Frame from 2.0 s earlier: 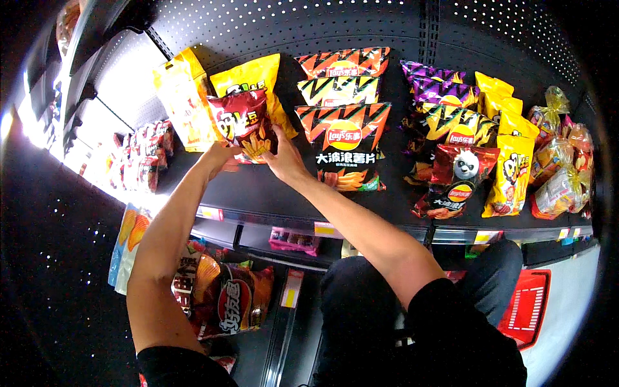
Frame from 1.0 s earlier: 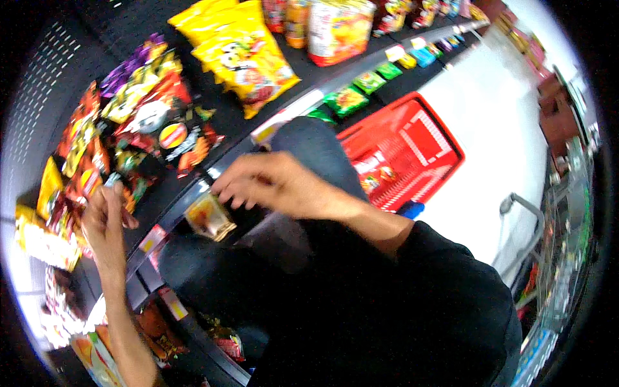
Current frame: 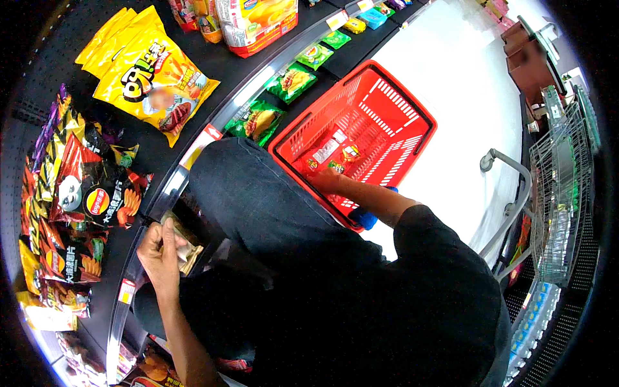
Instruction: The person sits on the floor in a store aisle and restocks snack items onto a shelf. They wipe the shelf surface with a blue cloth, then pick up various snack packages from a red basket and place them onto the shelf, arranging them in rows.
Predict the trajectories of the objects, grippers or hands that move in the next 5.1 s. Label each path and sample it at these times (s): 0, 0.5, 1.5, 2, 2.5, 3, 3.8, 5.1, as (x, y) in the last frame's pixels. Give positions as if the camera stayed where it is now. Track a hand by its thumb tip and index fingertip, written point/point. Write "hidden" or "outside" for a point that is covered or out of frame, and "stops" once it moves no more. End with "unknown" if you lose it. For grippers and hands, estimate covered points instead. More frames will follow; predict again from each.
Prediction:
bright red potato stick bag: (332, 155) (334, 152) (360, 129) (319, 99) (93, 236) (50, 333) (70, 316) (66, 308)
left hand: (168, 221)/(174, 243) (174, 225)/(179, 246) (176, 227)/(179, 247) (224, 228)/(156, 165) (151, 315)/(110, 241) (79, 347)/(64, 323) (87, 323)/(85, 316) (83, 315)/(81, 308)
right hand: (316, 185)/(310, 180) (321, 186)/(319, 182) (385, 115)/(386, 114) (425, 52)/(418, 54) (57, 50)/(63, 39) (90, 336)/(60, 297) (94, 317)/(77, 292) (91, 306)/(67, 282)

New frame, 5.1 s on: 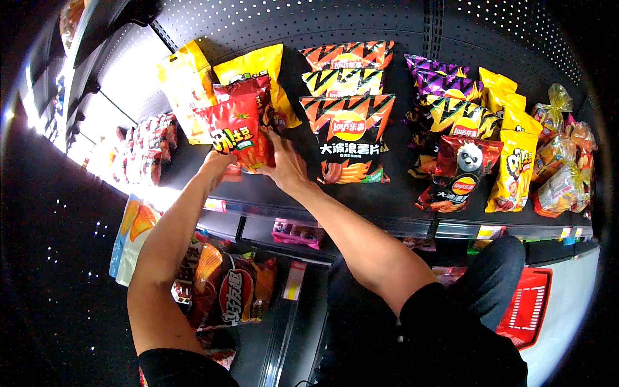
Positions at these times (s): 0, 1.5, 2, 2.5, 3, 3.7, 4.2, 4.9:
bright red potato stick bag: (237, 134) (235, 137) (252, 145) (242, 135) stops
orange and black Lay's bag: (348, 137) (348, 137) (348, 137) (348, 133) (386, 209) (535, 296) (489, 298) hidden
yellow and black Lay's bag: (342, 83) (342, 83) (342, 83) (342, 83) (342, 83) (342, 83) (342, 83) (352, 101)
left hand: (236, 158)/(239, 151) (233, 156)/(232, 157) (268, 115)/(256, 114) (334, 120)/(317, 115) (354, 205)/(336, 183) (493, 258)/(495, 228) (380, 133)/(373, 119) (332, 99)/(313, 102)
right hand: (262, 169)/(273, 130) (270, 171)/(275, 150) (296, 184)/(304, 181) (367, 155)/(393, 127) (420, 230)/(435, 194) (553, 303)/(551, 298) (510, 294)/(511, 289) (389, 149)/(405, 115)

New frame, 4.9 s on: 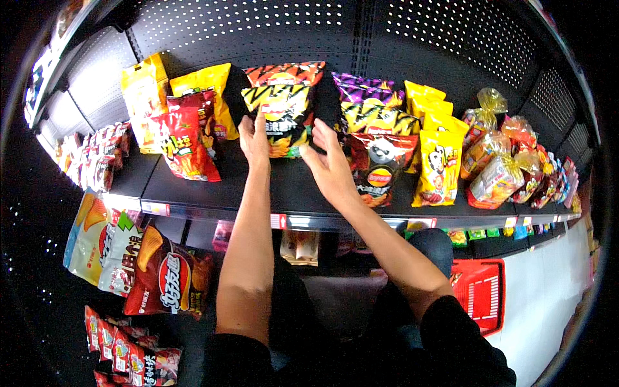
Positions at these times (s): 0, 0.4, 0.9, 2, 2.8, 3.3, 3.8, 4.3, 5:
yellow and black Lay's bag: (280, 116) (264, 129) (342, 170) (439, 307) hidden hidden (449, 301) stops
orange and black Lay's bag: (283, 74) (283, 74) (283, 74) (283, 74) (283, 74) (281, 100) (256, 134) (334, 151) (504, 270)
left hand: (261, 114)/(246, 117) (242, 121)/(240, 120) (219, 118)/(242, 116) (259, 124)/(268, 124) (247, 116)/(247, 118) (250, 114)/(252, 118) (209, 129)/(214, 128) (194, 98)/(196, 90) (370, 136)/(374, 168)
right hand: (303, 150)/(319, 122) (283, 113)/(297, 98) (382, 123)/(372, 118) (453, 299)/(453, 295) (305, 160)/(314, 135) (293, 112)/(315, 106) (261, 152)/(281, 126) (351, 149)/(361, 129) (528, 257)/(523, 258)

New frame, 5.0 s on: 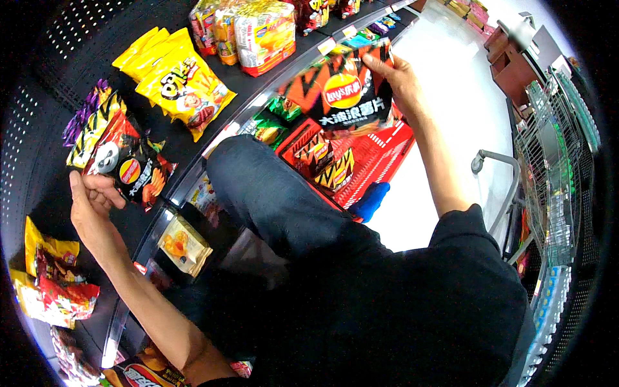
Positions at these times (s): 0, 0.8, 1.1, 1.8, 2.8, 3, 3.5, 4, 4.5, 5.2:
orange and black Lay's bag: (343, 94) (371, 115) (359, 155) (350, 178) stops
panda Lay's bag: (126, 163) (126, 163) (126, 163) (126, 163) (278, 62) (351, 89) (359, 115) stops
yellow and black Lay's bag: (95, 131) (95, 131) (95, 131) (95, 131) (95, 131) (95, 131) (95, 131) (95, 131) (95, 131) (101, 166)
left hand: (74, 177)/(104, 183) (107, 179)/(129, 185) (97, 189)/(121, 193) (88, 206)/(91, 197) (100, 193)/(101, 179) (106, 189)/(108, 177) (101, 200)/(103, 190) (93, 197)/(95, 186) (91, 189)/(85, 185) (77, 196)/(74, 183)
right hand: (365, 58)/(363, 62) (402, 101)/(398, 101) (386, 124)/(381, 126) (274, 110)/(262, 98) (329, 44)/(320, 40) (378, 86)/(373, 87) (379, 118)/(380, 116) (385, 111)/(385, 108) (201, 99)/(191, 83) (108, 121)/(109, 121)

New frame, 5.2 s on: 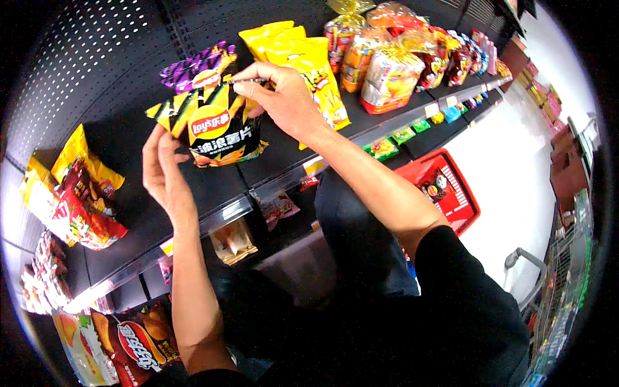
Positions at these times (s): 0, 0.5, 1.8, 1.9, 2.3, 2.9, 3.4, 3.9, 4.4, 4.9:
yellow and black Lay's bag: (213, 126) (436, 127) (431, 200) (433, 192) stops
purple and black Lay's bag: (201, 74) (201, 74) (201, 74) (201, 74) (201, 74) (199, 122) (295, 109) (453, 165) (427, 194) (422, 199)
left hand: (166, 139)/(164, 124) (180, 142)/(187, 133) (179, 125)/(177, 122) (174, 123)/(168, 121) (195, 111)/(179, 109) (172, 117)/(178, 121) (147, 130)/(166, 120) (163, 131)/(179, 127) (175, 133)/(192, 135) (174, 122)/(180, 122)
right hand: (240, 86)/(238, 86) (478, 105)/(474, 97) (450, 178)/(451, 174) (436, 159)/(436, 152) (246, 101)/(260, 77) (217, 96)/(222, 82) (344, 71)/(343, 70) (475, 162)/(473, 163) (443, 196)/(442, 197) (435, 155)/(432, 148)

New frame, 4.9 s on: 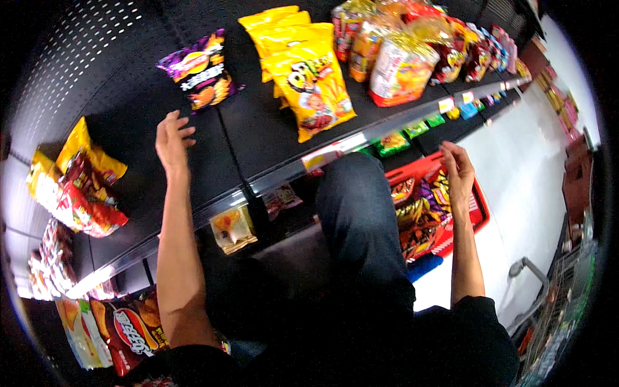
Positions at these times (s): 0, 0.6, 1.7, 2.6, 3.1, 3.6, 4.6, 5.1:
purple and black Lay's bag: (201, 73) (198, 74) (203, 135) (484, 184) (475, 196) (469, 204) stops
blue cloth: (424, 267) (424, 267) (424, 267) (424, 267) (424, 267) (422, 267) (451, 209) (452, 120)
left hand: (171, 114)/(179, 113) (183, 98)/(181, 96) (153, 113)/(173, 118) (165, 117)/(183, 116) (173, 121)/(190, 122) (175, 120)/(195, 121) (162, 129)/(186, 127) (167, 133)/(191, 138)
right hand: (446, 155)/(444, 147) (218, 72)/(239, 57) (221, 103)/(221, 98) (499, 188)/(497, 185) (486, 207)/(489, 203) (432, 258)/(433, 257) (461, 196)/(459, 194) (451, 109)/(455, 111)

